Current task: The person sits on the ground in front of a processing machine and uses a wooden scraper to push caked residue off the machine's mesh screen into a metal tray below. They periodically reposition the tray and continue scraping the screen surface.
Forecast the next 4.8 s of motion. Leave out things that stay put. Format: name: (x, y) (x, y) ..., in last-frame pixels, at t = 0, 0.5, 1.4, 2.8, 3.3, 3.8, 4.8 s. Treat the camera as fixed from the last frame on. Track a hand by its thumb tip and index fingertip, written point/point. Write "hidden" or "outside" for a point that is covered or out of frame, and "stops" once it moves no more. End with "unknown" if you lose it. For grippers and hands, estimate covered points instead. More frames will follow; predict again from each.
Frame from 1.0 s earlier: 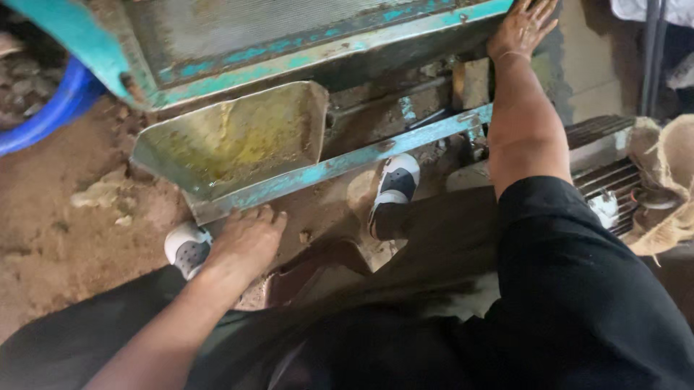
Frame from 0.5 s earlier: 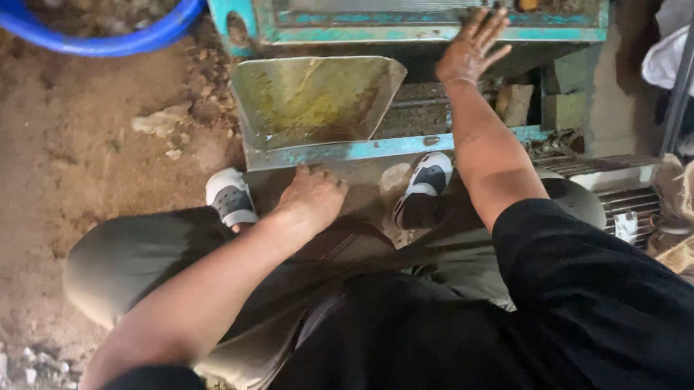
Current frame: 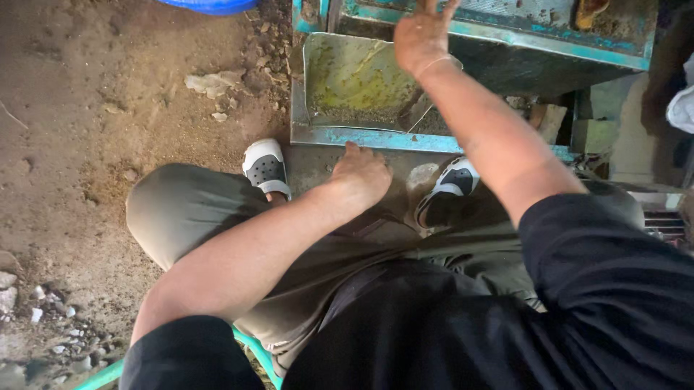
left hand: (377, 182)/(379, 174) (380, 178)/(380, 176) (377, 180)/(380, 171) (263, 129)/(250, 103) (301, 117)/(295, 107) (328, 169)/(327, 159) (315, 164)/(321, 147)
right hand: (407, 39)/(409, 10) (355, 46)/outside (404, 69)/(413, 11) unknown

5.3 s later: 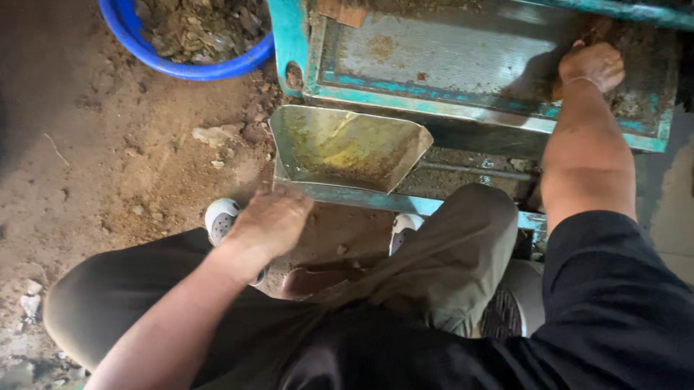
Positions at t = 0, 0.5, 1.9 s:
wooden scraper: (571, 65) (322, 33) (423, 50)
left hand: (294, 214)/(303, 204) (314, 225)/(317, 218) (326, 218)/(328, 209)
right hand: (574, 30)/(597, 46) outside (410, 22)/(413, 34)

